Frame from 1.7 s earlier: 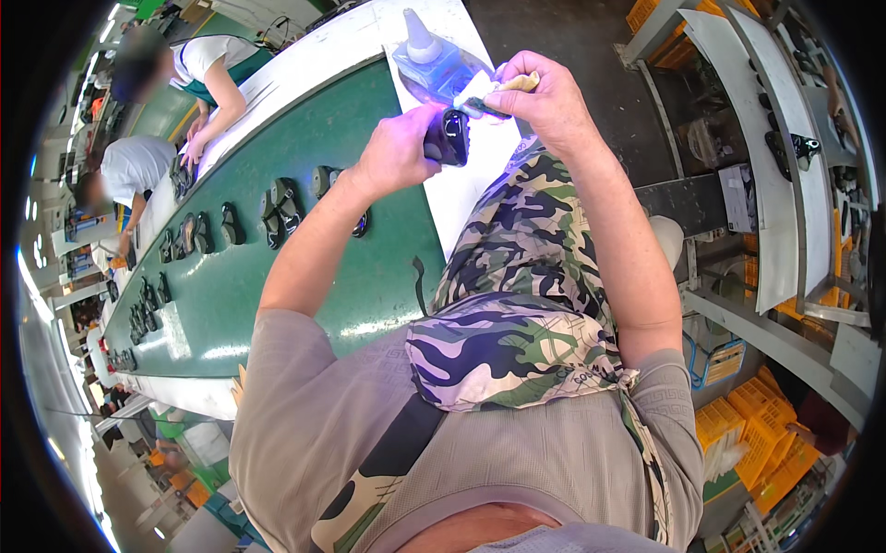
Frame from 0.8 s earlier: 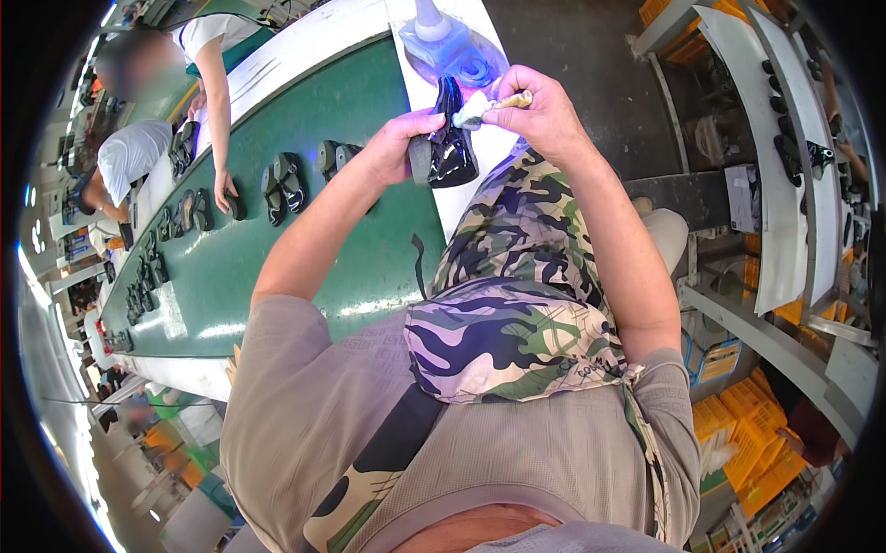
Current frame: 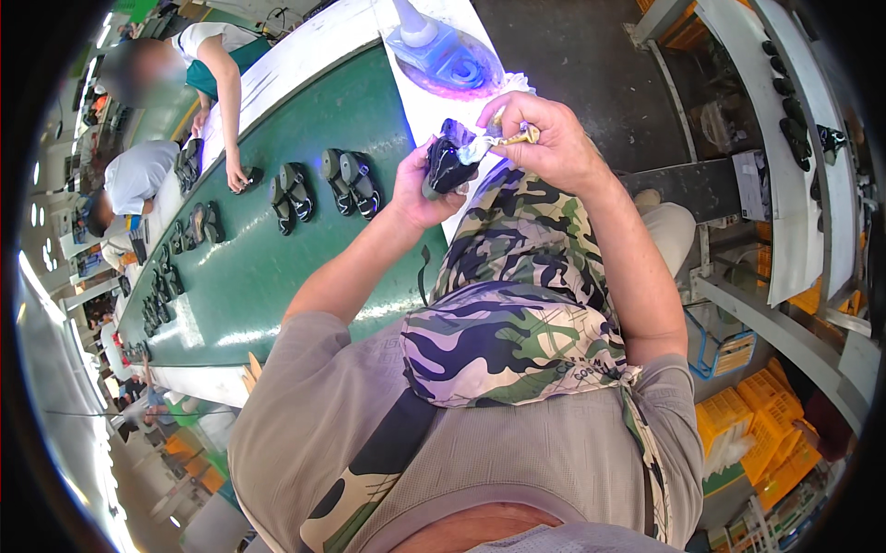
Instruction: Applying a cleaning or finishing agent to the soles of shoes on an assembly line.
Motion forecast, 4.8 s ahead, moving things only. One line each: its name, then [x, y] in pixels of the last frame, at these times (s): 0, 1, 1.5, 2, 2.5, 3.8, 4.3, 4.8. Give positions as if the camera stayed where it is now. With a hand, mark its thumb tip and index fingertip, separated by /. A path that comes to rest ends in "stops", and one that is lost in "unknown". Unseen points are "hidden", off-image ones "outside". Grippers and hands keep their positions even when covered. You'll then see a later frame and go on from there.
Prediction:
small brush with yellowish handle and white wrap: [496, 141] [631, 119] [648, 136] [659, 144] [649, 151] [492, 79] [479, 84] [470, 65]
glossy black and olive shoe: [448, 160] [607, 50] hidden hidden hidden hidden hidden hidden
glossy black and olive shoe: [363, 184] [363, 184] [363, 184] [363, 184] [376, 180] [426, 145] [430, 131] [442, 137]
left hand: [430, 139]/[466, 144] [600, 26]/[613, 38] unknown
right hand: [496, 150]/[516, 140] [627, 123]/[638, 129] [645, 137]/[652, 141] [658, 147]/[662, 146] [654, 151]/[658, 150] [484, 79]/[495, 73] [471, 85]/[480, 75] [463, 68]/[476, 59]

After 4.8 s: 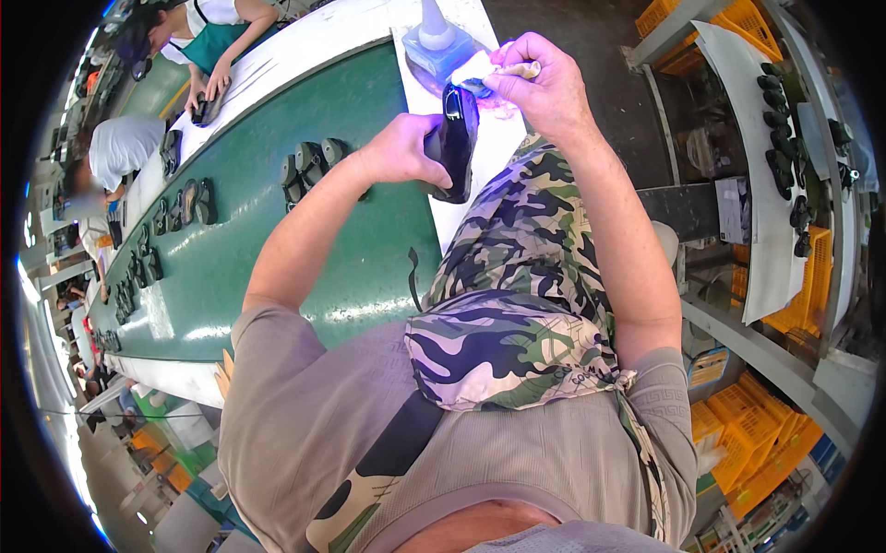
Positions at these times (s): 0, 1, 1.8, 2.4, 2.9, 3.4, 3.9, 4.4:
small brush with yellowish handle and white wrap: [498, 75] [536, 144] [640, 145] [654, 174] [654, 179] [655, 190] [595, 117] [520, 98]
glossy black and olive shoe: [453, 142] [471, 128] [617, 87] hidden hidden hidden hidden hidden
glossy black and olive shoe: [336, 156] [336, 156] [336, 156] [336, 156] [336, 156] [367, 165] [370, 113] [462, 167]
left hand: [445, 181]/[448, 144] [467, 135]/[477, 117] [604, 117]/[596, 69] unknown
right hand: [491, 76]/[505, 70] [535, 152]/[557, 144] [636, 150]/[645, 151] [654, 176]/[655, 179] [657, 185]/[656, 184] [663, 191]/[657, 190] [594, 118]/[600, 119] [512, 99]/[525, 93]

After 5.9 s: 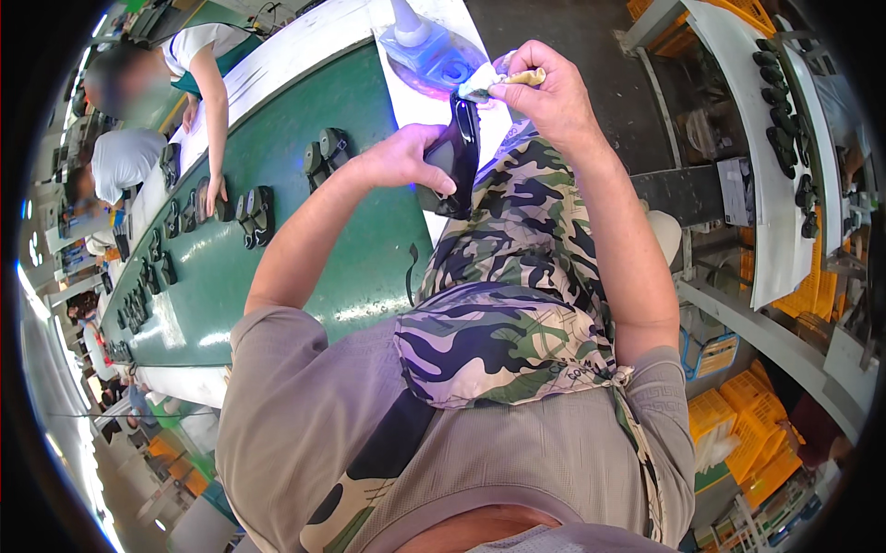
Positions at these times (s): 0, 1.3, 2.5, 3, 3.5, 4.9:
small brush with yellowish handle and white wrap: [498, 82] [521, 148] [640, 164] [636, 166] [645, 174] [508, 78]
left hand: [450, 191]/[460, 153] [441, 126]/[460, 126] unknown
right hand: [493, 91]/[510, 81] [521, 157]/[543, 152] [641, 165]/[643, 168] [636, 167]/[639, 172] [650, 175]/[650, 177] [506, 75]/[515, 74]

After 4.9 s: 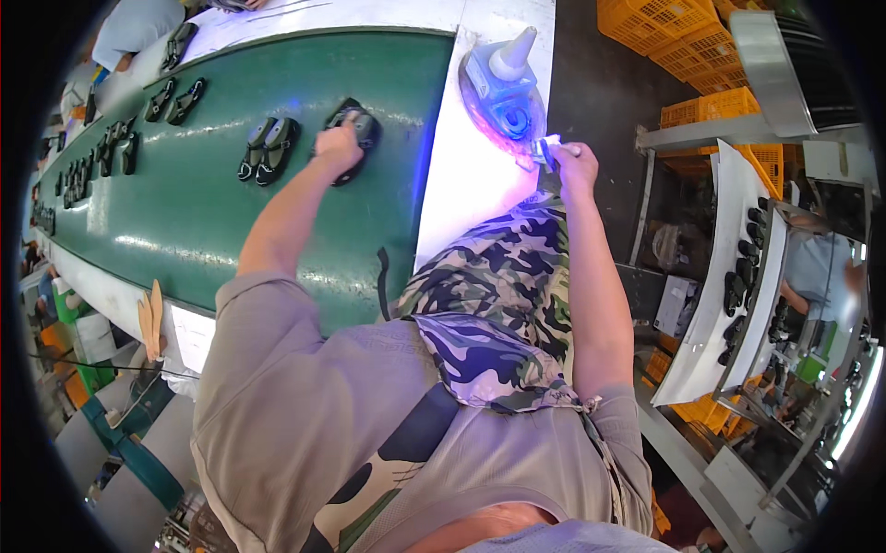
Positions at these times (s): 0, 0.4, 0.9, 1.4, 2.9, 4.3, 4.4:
small brush with yellowish handle and white wrap: [552, 148] [527, 124] [514, 122] [536, 137] [577, 165] [594, 215] [597, 217]
glossy black and olive shoe: [357, 144] [345, 189] [351, 213] [348, 218] [516, 189] [569, 198] [572, 197]
left hand: [353, 146]/[346, 131] [331, 193]/[341, 184] [369, 216]/[334, 188] [354, 223]/[356, 221] [492, 170]/[520, 140] [540, 185]/[545, 164] [543, 183]/[547, 164]
right hand: [553, 144]/[560, 147] [530, 127]/[535, 124] [521, 121]/[521, 121] [541, 135]/[550, 136] [575, 170]/[587, 161] [589, 221]/[609, 222] [593, 224]/[612, 226]

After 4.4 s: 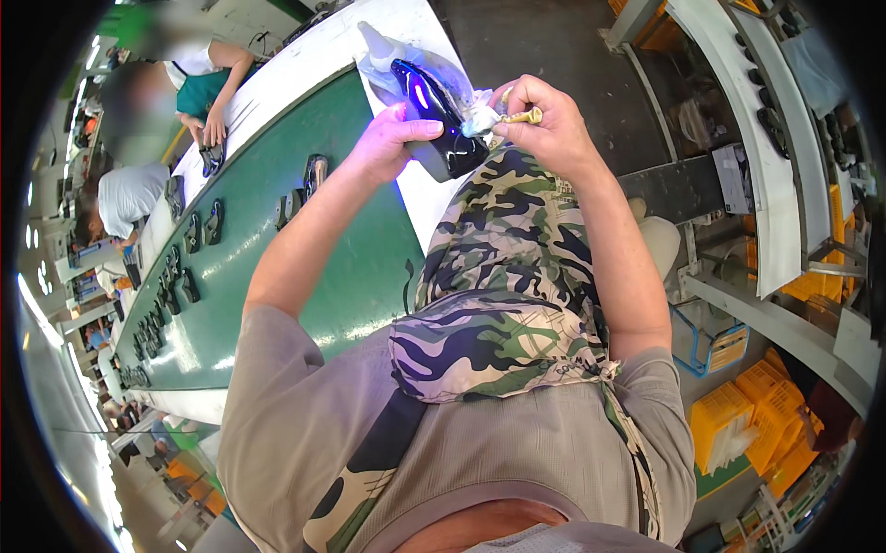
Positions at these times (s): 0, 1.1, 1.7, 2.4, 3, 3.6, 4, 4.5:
small brush with yellowish handle and white wrap: [496, 120] [647, 152] [658, 157] [637, 152] [654, 155] [615, 132] [584, 127] [564, 125]
glossy black and olive shoe: [439, 120] [684, 57] [787, 78] [787, 93] [786, 107] stops
glossy black and olive shoe: [316, 174] [316, 174] [316, 174] [316, 174] [348, 155] [382, 204] [379, 214] [390, 153]
left hand: [438, 127]/[446, 109] [662, 69]/[649, 46] [786, 80]/[779, 58] [416, 168]/[401, 148] [362, 178]/[345, 155] [374, 216]/[384, 201] [392, 237]/[363, 219] [404, 169]/[398, 144]
right hand: [497, 129]/[519, 118] [644, 155]/[648, 157] [658, 159]/[660, 166] [646, 162]/[645, 160] [661, 157]/[660, 156] [622, 133]/[625, 132] [588, 126]/[591, 126] [562, 125]/[573, 124]

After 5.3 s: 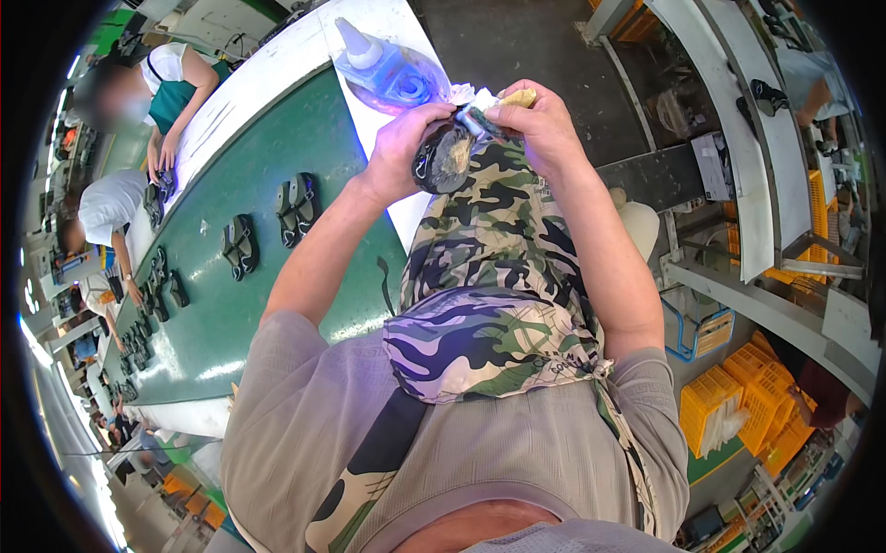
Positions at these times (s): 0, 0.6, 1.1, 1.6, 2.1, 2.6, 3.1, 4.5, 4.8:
small brush with yellowish handle and white wrap: [489, 111] [499, 82] [495, 108] [519, 139] [585, 131] [640, 161] [628, 154] [621, 146] [605, 140]
glossy black and olive shoe: [443, 155] [461, 148] [455, 151] [462, 133] [518, 94] [730, 54] [804, 151] hidden hidden
glossy black and olive shoe: [305, 203] [305, 203] [305, 203] [305, 203] [305, 203] [305, 203] hidden [303, 206] [329, 245]
left hand: [457, 152]/[451, 113] [450, 194]/[459, 146] [454, 174]/[472, 141] [459, 143]/[473, 121] [524, 116]/[517, 88] [721, 76]/[715, 44] [790, 143]/[794, 123] [312, 212]/[305, 197] [339, 262]/[341, 240]
right hand: [491, 110]/[502, 101] [499, 92]/[517, 83] [495, 120]/[515, 111] [518, 151]/[538, 142] [580, 137]/[594, 139] [639, 160]/[640, 164] [627, 155]/[631, 162] [628, 146]/[627, 145] [612, 140]/[611, 140]

